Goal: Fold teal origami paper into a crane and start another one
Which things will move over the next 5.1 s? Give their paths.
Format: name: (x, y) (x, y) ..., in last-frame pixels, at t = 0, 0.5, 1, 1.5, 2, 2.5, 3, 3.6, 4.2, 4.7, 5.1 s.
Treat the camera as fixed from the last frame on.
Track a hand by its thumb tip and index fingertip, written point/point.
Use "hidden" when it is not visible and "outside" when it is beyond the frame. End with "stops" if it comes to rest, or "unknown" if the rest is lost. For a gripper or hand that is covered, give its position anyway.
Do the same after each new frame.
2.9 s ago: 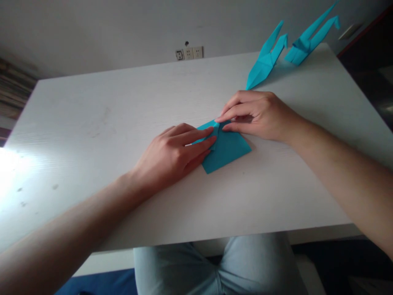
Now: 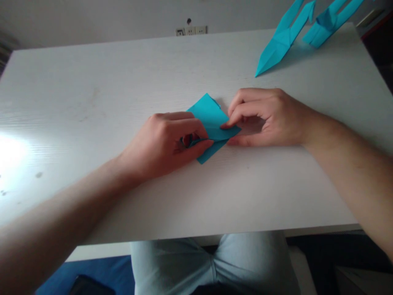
left hand: (207, 140)/(201, 146) (196, 128)/(184, 142) (192, 136)/(181, 143) (194, 132)/(184, 138) (194, 128)/(185, 135) (193, 128)/(187, 134) (193, 127)/(187, 134) (193, 127)/(188, 134) (193, 129)/(188, 133) (191, 129)/(187, 131) (190, 129)/(190, 126)
right hand: (226, 147)/(223, 137) (222, 143)/(229, 137) (220, 138)/(229, 133) (219, 137)/(231, 129) (218, 142)/(232, 131) (220, 135)/(231, 127) (221, 139)/(230, 128) (216, 138)/(228, 128) (226, 129)/(225, 130) (221, 136)/(226, 126) (224, 132)/(225, 126)

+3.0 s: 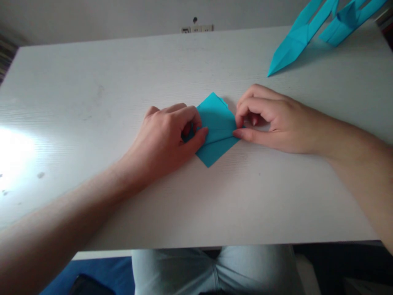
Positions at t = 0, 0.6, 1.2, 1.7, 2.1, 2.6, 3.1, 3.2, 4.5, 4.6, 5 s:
folded teal origami paper square: (211, 129) (212, 129) (212, 128) (212, 128) (213, 128) (214, 128) (216, 127) (217, 127) (220, 126) (221, 129) (219, 136)
left hand: (201, 129)/(194, 136) (201, 129)/(195, 135) (201, 130)/(195, 135) (198, 131)/(194, 133) (197, 130)/(197, 127) (199, 129)/(200, 127) (199, 129)/(202, 127) (200, 129)/(202, 127) (203, 127)/(208, 123) (204, 128)/(209, 126) (201, 133)/(208, 131)
right hand: (231, 142)/(241, 131) (225, 140)/(238, 130) (236, 132)/(235, 132) (230, 139)/(236, 128) (233, 135)/(234, 128) (228, 136)/(233, 129) (225, 133)/(221, 118) (221, 134)/(219, 118) (265, 118)/(269, 102) (261, 110)/(253, 95) (244, 127)/(225, 125)

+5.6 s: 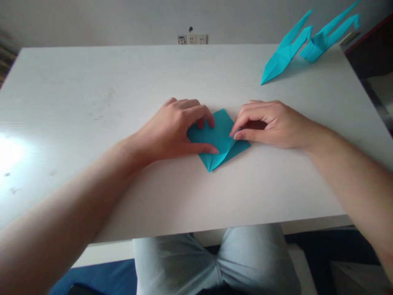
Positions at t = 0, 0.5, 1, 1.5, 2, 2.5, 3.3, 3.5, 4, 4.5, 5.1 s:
folded teal origami paper square: (218, 138) (225, 139) (225, 139) (224, 140) (224, 140) (224, 139) (231, 135) stops
left hand: (214, 150)/(210, 130) (219, 144)/(216, 140) (229, 157)/(213, 150) (229, 152)/(213, 152) (225, 152)/(212, 153) (223, 156)/(211, 153) (215, 157)/(215, 159) (218, 158)/(215, 161) (212, 163)/(210, 168) (211, 156)/(217, 160) (208, 158)/(222, 154)
right hand: (231, 142)/(231, 141) (218, 135)/(230, 129) (222, 132)/(229, 128) (217, 135)/(228, 127) (217, 132)/(227, 127) (221, 130)/(229, 127) (243, 153)/(247, 147) (243, 152)/(245, 148) (239, 146)/(242, 145) (239, 144)/(238, 147) (227, 141)/(239, 140)

